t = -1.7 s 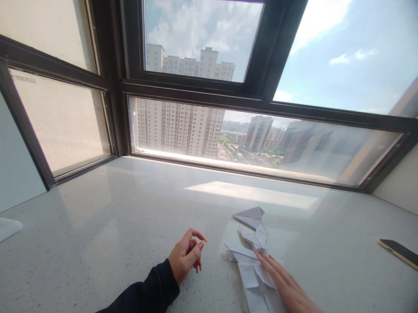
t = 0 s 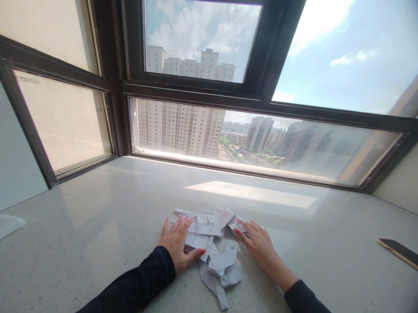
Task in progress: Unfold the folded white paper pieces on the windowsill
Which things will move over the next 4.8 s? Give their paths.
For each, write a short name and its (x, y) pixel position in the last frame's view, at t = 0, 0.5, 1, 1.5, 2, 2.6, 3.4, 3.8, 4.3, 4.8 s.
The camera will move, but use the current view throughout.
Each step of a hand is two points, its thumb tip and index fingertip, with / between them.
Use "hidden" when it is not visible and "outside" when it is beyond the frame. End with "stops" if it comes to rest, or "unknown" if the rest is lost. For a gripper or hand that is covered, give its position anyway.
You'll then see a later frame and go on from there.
left hand: (202, 252)/(193, 221) (203, 245)/(195, 219) (193, 232)/(194, 217) (195, 238)/(193, 221) (199, 251)/(199, 223) (190, 234)/(191, 216) (201, 244)/(197, 224) (203, 263)/(199, 225) (196, 243)/(192, 222) (210, 286)/(205, 232)
right hand: (236, 232)/(236, 222) (228, 257)/(224, 243) (220, 257)/(214, 244) (224, 249)/(222, 234) (218, 265)/(216, 234) (222, 264)/(223, 227) (236, 237)/(227, 227) (221, 247)/(222, 228) (218, 271)/(214, 233) (221, 245)/(222, 223)

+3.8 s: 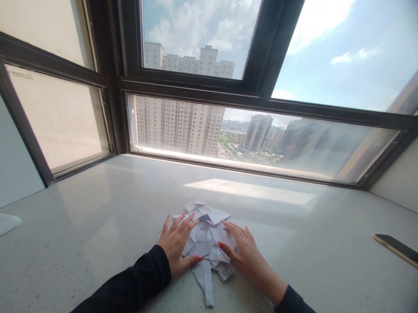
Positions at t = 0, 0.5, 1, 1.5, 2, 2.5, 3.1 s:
pile of folded white paper pieces: (206, 242) (204, 239) (204, 237) (201, 235) (196, 228) (173, 226) (158, 219)
left hand: (202, 260)/(198, 222) (195, 240)/(190, 219) (209, 282)/(204, 229) (198, 260)/(191, 219) (235, 236)/(224, 216) (205, 223)/(201, 210) (182, 212)/(181, 199)
right hand: (220, 243)/(220, 225) (216, 268)/(212, 230) (220, 242)/(221, 220) (221, 242)/(218, 224) (237, 224)/(233, 216) (235, 225)/(232, 218) (232, 228)/(231, 219)

